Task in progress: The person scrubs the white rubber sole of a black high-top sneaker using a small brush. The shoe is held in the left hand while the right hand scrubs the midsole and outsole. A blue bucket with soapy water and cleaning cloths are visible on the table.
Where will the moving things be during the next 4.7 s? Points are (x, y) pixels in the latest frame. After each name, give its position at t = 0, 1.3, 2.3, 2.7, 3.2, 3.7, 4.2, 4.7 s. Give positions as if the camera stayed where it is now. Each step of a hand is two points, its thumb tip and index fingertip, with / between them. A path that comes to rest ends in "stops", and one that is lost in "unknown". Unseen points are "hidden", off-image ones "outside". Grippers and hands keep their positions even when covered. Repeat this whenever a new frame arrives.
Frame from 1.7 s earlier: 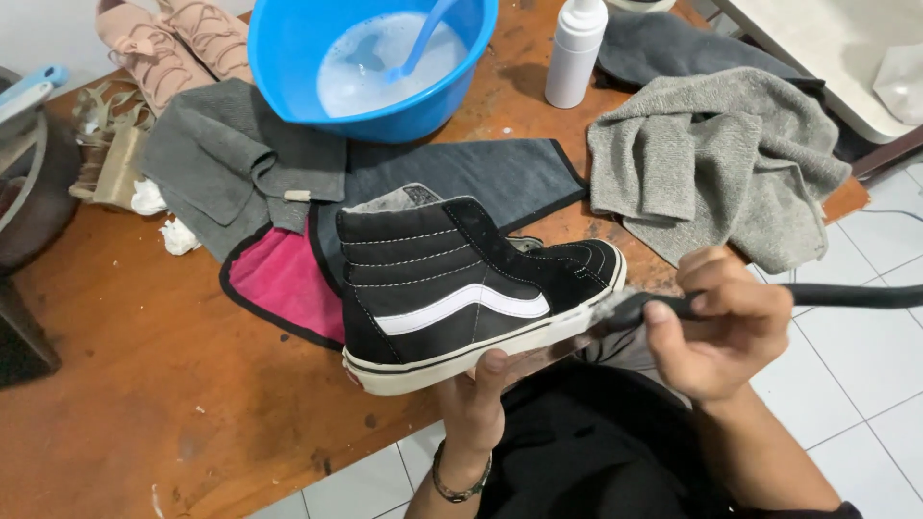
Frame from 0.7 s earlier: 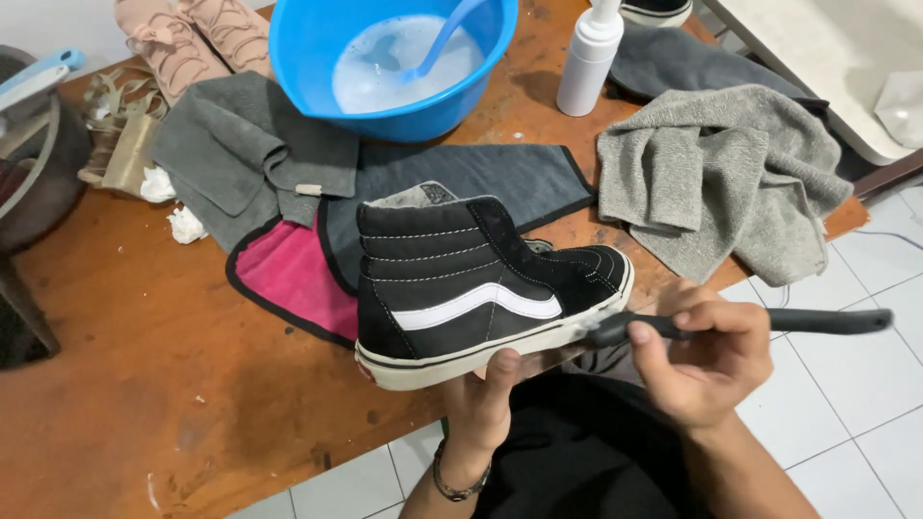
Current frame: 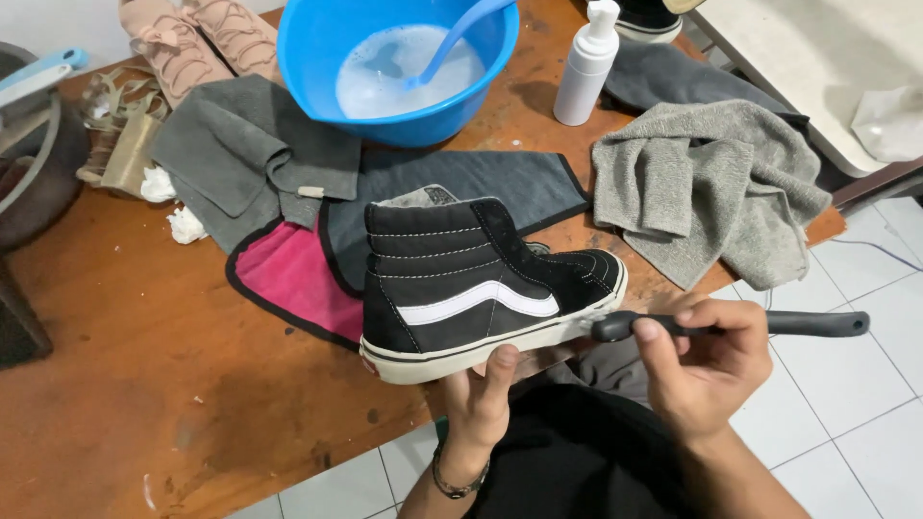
black long-handled brush: (728, 321) (740, 332) (697, 347) (699, 341) (691, 347) (709, 341) (726, 334) (730, 316)
left hand: (510, 349)/(467, 282) (508, 343)/(443, 282) (503, 344)/(452, 278) (504, 346)/(458, 277) (497, 342)/(443, 282) (502, 343)/(449, 281) (506, 345)/(448, 281) (504, 340)/(443, 274)
right hand: (648, 320)/(687, 327) (652, 320)/(694, 334) (593, 349)/(627, 359) (600, 342)/(636, 353) (594, 354)/(626, 368) (608, 342)/(647, 353) (625, 326)/(667, 344) (633, 310)/(673, 325)

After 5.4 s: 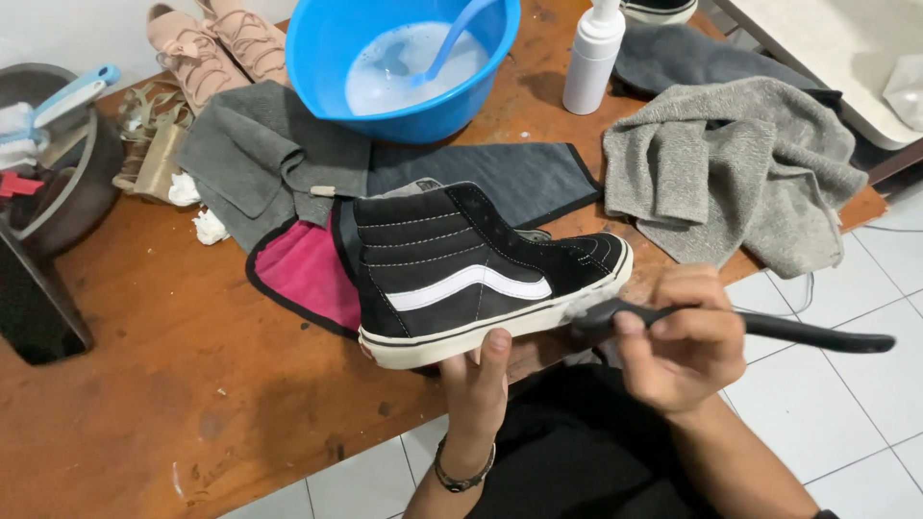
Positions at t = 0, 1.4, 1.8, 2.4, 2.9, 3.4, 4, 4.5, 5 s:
black long-handled brush: (731, 321) (736, 320) (738, 320) (687, 336) (697, 343) (729, 319) (713, 317) (771, 221) (724, 301)
right hand: (626, 313)/(669, 328) (632, 319)/(670, 333) (625, 318)/(669, 333) (580, 350)/(615, 364) (578, 348)/(616, 360) (609, 323)/(646, 338) (606, 326)/(642, 338) (647, 271)/(680, 275) (601, 328)/(625, 346)

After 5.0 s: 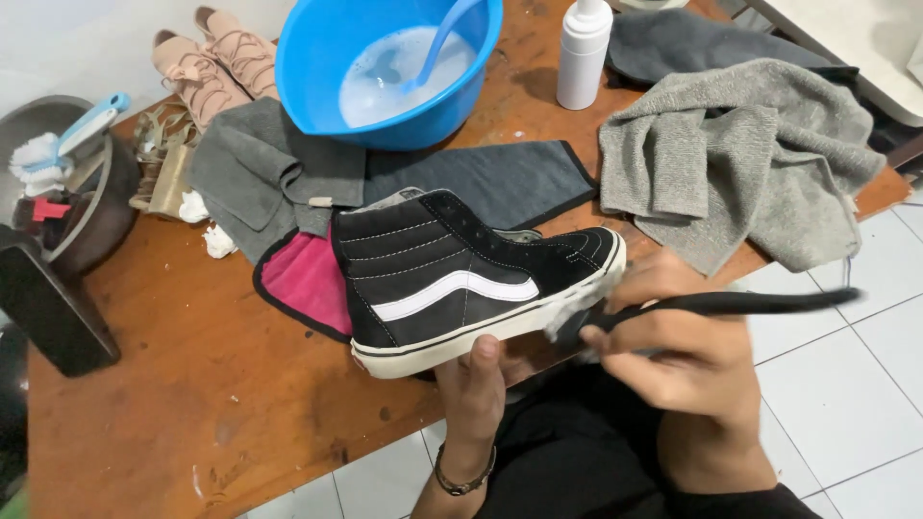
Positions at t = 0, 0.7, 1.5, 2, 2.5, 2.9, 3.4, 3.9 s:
black long-handled brush: (707, 303) (736, 294) (687, 282) (705, 280) (723, 273) (697, 278) (733, 278) (708, 305)
right hand: (582, 334)/(607, 351) (603, 319)/(636, 344) (580, 328)/(616, 346) (589, 315)/(622, 334) (597, 299)/(636, 322) (587, 322)/(622, 337) (612, 301)/(650, 321) (596, 331)/(628, 341)

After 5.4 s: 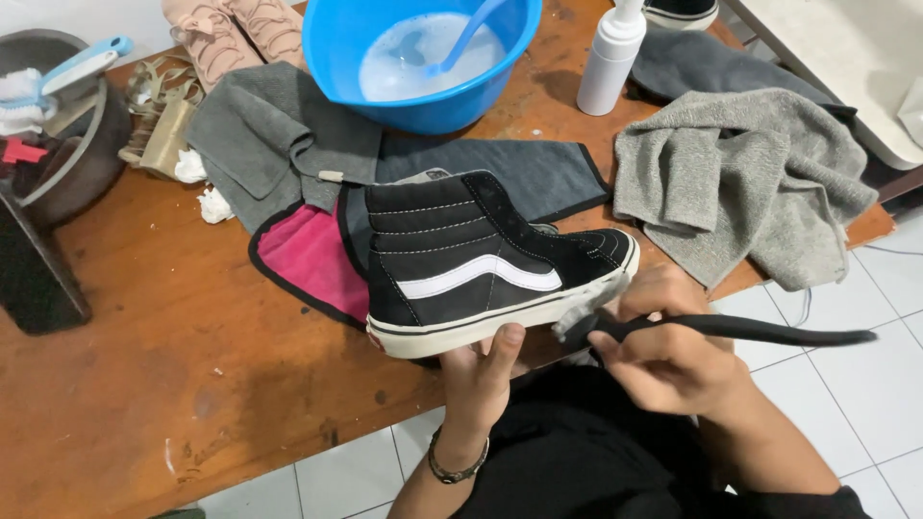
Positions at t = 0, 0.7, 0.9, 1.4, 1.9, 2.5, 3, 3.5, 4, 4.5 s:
black long-handled brush: (715, 326) (721, 316) (735, 294) (747, 311) (733, 308) (735, 318) (756, 315) (745, 312) (723, 309) (707, 316)
left hand: (517, 324)/(477, 264) (527, 330)/(473, 265) (532, 332)/(513, 280) (521, 324)/(498, 272) (520, 328)/(492, 268) (516, 324)/(477, 260) (517, 327)/(482, 265) (519, 329)/(484, 263) (518, 325)/(500, 272) (518, 329)/(473, 261)
right hand: (596, 337)/(628, 353) (607, 333)/(632, 341) (625, 318)/(665, 320) (622, 317)/(660, 323) (615, 323)/(648, 328) (608, 323)/(643, 334) (626, 314)/(667, 326) (621, 319)/(655, 328) (604, 331)/(632, 337) (595, 344)/(621, 348)

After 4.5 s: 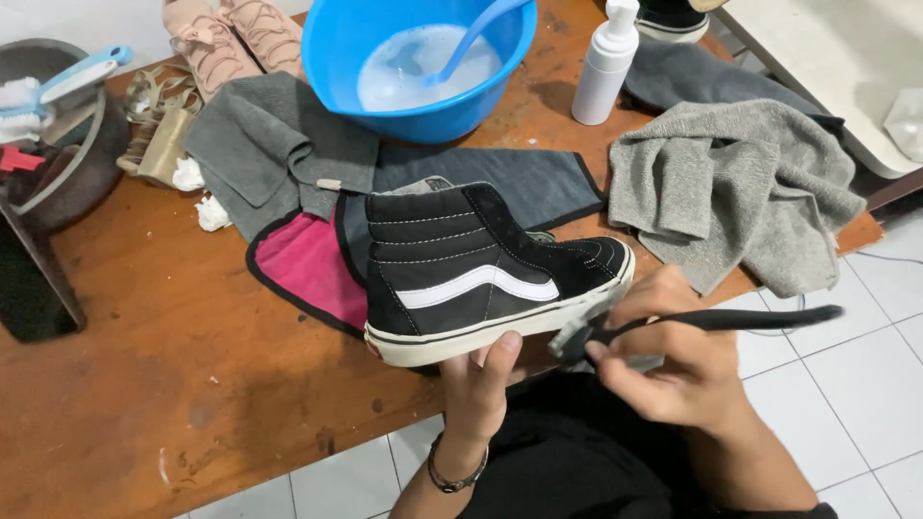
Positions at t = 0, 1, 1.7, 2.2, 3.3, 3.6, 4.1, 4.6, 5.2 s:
black long-handled brush: (699, 320) (724, 331) (733, 330) (743, 310) (726, 313) (763, 310) (751, 303) (719, 300) (763, 307)
left hand: (514, 334)/(469, 267) (515, 331)/(460, 258) (514, 335)/(468, 266) (512, 332)/(487, 275) (512, 331)/(460, 265) (514, 333)/(483, 272) (514, 333)/(478, 269) (513, 336)/(469, 270) (514, 334)/(481, 268)
right hand: (590, 348)/(616, 352) (596, 323)/(631, 340) (606, 330)/(642, 340) (625, 312)/(665, 324) (615, 325)/(648, 335) (642, 304)/(684, 323) (631, 310)/(669, 324) (614, 326)/(647, 335) (643, 303)/(685, 322)

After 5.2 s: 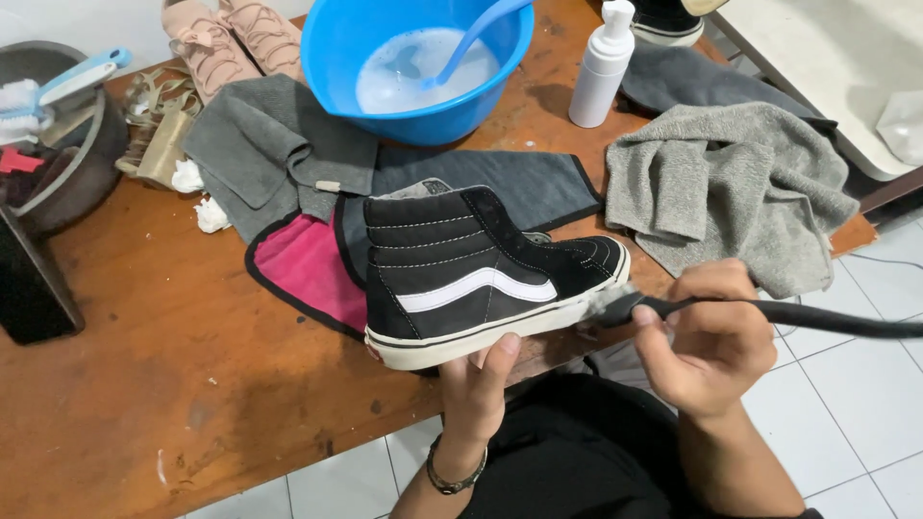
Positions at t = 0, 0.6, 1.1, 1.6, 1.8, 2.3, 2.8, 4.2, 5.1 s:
black long-handled brush: (760, 310) (723, 315) (726, 323) (743, 320) (750, 313) (729, 307) (695, 318) (721, 327) (732, 333)
left hand: (514, 336)/(482, 271) (511, 333)/(470, 268) (512, 333)/(474, 269) (511, 336)/(477, 273) (512, 336)/(473, 270) (512, 337)/(465, 268) (514, 337)/(474, 274) (513, 334)/(463, 266) (515, 336)/(478, 277)
right hand: (641, 306)/(683, 325) (608, 328)/(638, 338) (606, 328)/(637, 339) (623, 314)/(662, 331) (633, 309)/(672, 327) (621, 315)/(660, 329) (596, 343)/(624, 354) (605, 328)/(639, 338) (605, 326)/(638, 351)

